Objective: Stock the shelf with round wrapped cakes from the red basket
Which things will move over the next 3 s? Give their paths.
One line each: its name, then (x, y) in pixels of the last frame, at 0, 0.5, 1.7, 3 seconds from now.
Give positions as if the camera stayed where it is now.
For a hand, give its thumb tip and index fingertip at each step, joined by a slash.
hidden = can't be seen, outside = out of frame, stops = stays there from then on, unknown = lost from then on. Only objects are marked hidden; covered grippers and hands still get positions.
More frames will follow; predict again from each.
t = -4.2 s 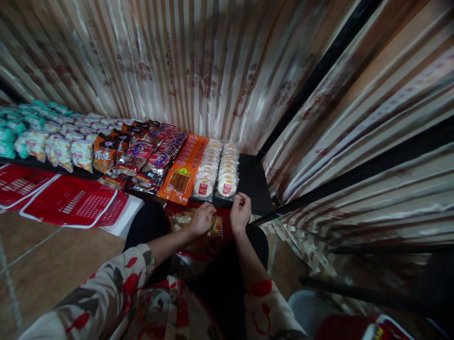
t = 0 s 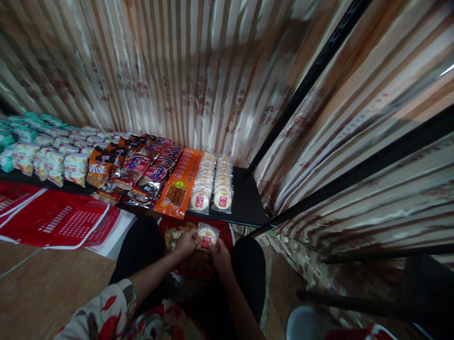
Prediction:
round white wrapped cake with red label: (207, 237) (218, 228) (224, 205) (222, 198)
left hand: (199, 238)/(198, 240) (210, 228)/(211, 226) (215, 213)/(217, 202) (216, 217)/(220, 204)
right hand: (210, 243)/(210, 241) (219, 232)/(221, 230) (227, 208)/(232, 205) (224, 205)/(230, 200)

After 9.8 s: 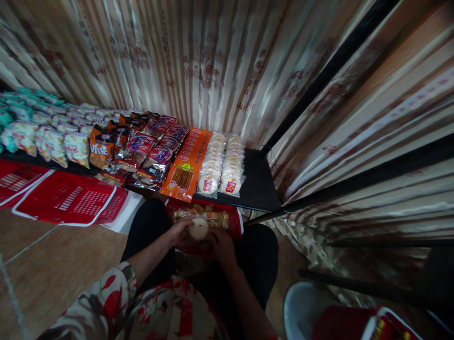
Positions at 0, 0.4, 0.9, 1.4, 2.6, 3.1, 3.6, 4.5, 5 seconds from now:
round white wrapped cake with red label: (199, 229) (200, 226) (213, 225) (213, 223) (233, 195) (231, 192) (231, 189) stops
left hand: (196, 224)/(197, 218) (200, 223)/(198, 218) (211, 223)/(208, 221) (210, 229)/(207, 222) (222, 205)/(225, 190) (221, 202)/(224, 189) (219, 207)/(230, 196) (214, 206)/(221, 194) (210, 197)/(213, 182)
right hand: (213, 237)/(205, 235) (205, 235)/(206, 225) (213, 228)/(211, 225) (218, 226)/(214, 225) (239, 200)/(239, 195) (235, 197)/(236, 194) (235, 196)/(242, 188) (235, 193)/(242, 186) (231, 193)/(243, 180)

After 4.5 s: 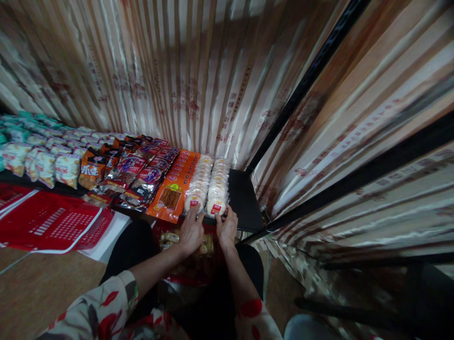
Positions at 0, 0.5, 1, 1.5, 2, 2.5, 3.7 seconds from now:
left hand: (199, 225)/(205, 214) (195, 217)/(199, 201) (195, 214)/(199, 201) (194, 220)/(200, 203) (170, 249)/(175, 245) (166, 252)/(165, 244) (173, 245)/(174, 246)
right hand: (219, 212)/(226, 205) (216, 213)/(227, 200) (216, 212)/(226, 200) (215, 216)/(228, 205) (192, 247)/(189, 241) (180, 264)/(177, 263) (187, 253)/(182, 248)

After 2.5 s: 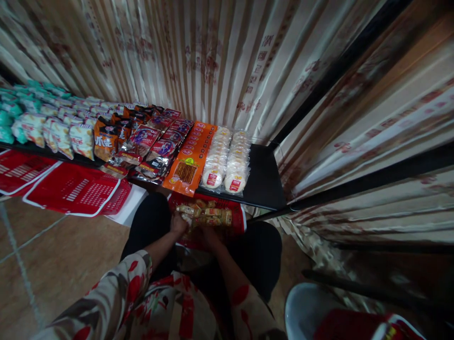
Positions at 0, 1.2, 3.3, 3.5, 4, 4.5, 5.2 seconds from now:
round white wrapped cake with red label: hidden hidden (220, 212) (224, 210) (228, 203) (231, 195) (215, 187)
left hand: (183, 223)/(182, 216) (189, 217)/(190, 218) (215, 214)/(216, 214) (218, 212)/(218, 211) (217, 209)/(220, 199) (220, 204)/(224, 192) (214, 198)/(208, 179)
right hand: (196, 234)/(194, 232) (203, 225)/(198, 220) (224, 216)/(224, 217) (228, 213)/(228, 214) (233, 206)/(233, 205) (239, 198)/(237, 196) (221, 190)/(222, 193)

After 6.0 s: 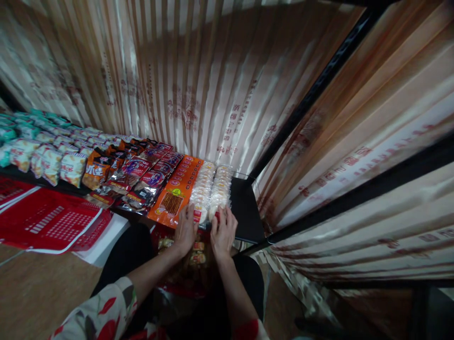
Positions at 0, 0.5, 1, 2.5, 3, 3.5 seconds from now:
left hand: (194, 222)/(194, 205) (194, 219)/(196, 203) (196, 216)/(197, 201) (183, 244)/(190, 243) unknown
right hand: (215, 218)/(218, 207) (211, 216)/(220, 202) (211, 214)/(220, 202) (204, 238)/(206, 227) (180, 270)/(177, 273) (176, 272)/(172, 274)

